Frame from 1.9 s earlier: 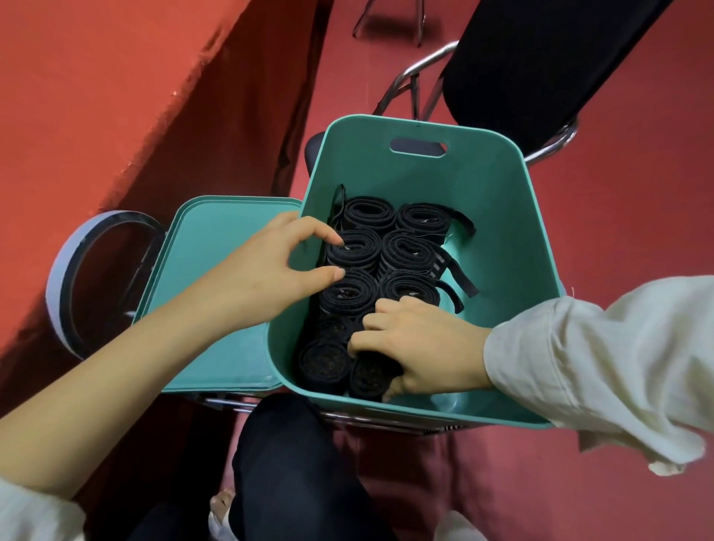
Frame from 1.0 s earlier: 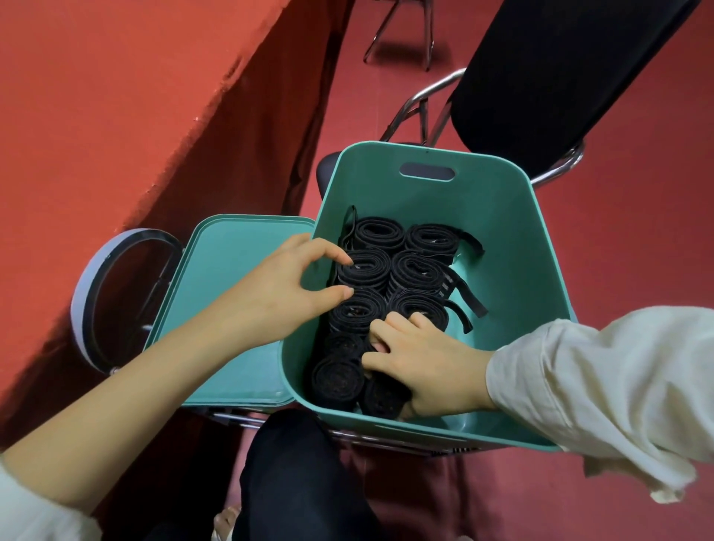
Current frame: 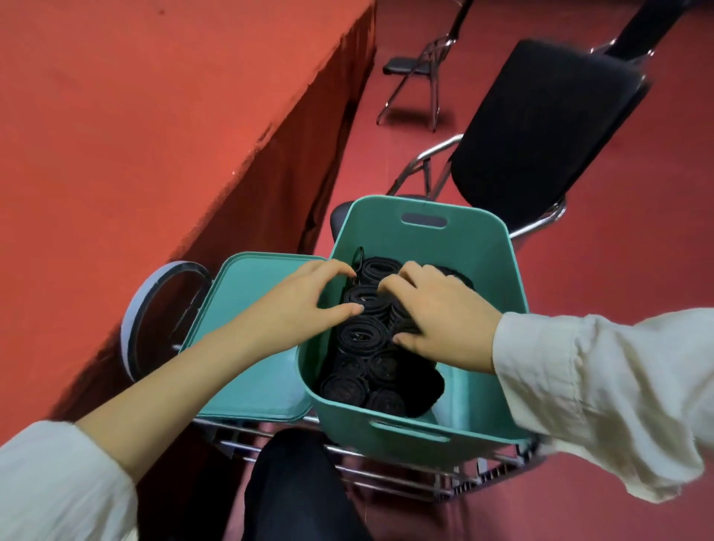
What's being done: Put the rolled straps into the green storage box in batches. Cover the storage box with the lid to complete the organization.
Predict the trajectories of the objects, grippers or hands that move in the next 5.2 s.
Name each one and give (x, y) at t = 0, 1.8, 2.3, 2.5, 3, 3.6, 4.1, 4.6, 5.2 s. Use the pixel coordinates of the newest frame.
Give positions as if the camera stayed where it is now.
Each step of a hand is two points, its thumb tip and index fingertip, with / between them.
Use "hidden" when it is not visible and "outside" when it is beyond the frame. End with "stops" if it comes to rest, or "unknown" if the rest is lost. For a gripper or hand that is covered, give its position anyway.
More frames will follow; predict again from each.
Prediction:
green storage box lid: (257, 336) (245, 319) (246, 325) (246, 328) (247, 334) (175, 293) (344, 221) (435, 302) (425, 303)
left hand: (362, 305)/(358, 272) (206, 337)/(192, 311) unknown
right hand: (386, 330)/(372, 281) (231, 342)/(245, 305) unknown

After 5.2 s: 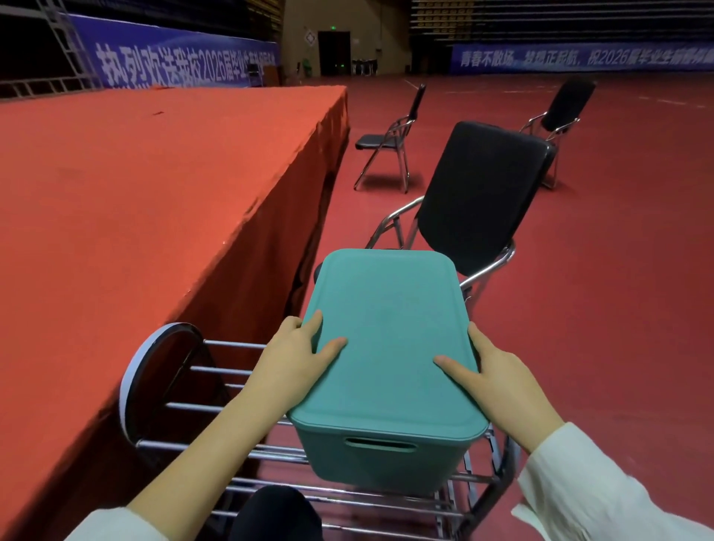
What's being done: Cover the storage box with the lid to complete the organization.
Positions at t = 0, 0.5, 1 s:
left hand: (345, 335)/(323, 307) (366, 287)/(346, 265) (365, 332)/(346, 299)
right hand: (437, 356)/(445, 322) (414, 299)/(433, 274) (415, 347)/(430, 308)

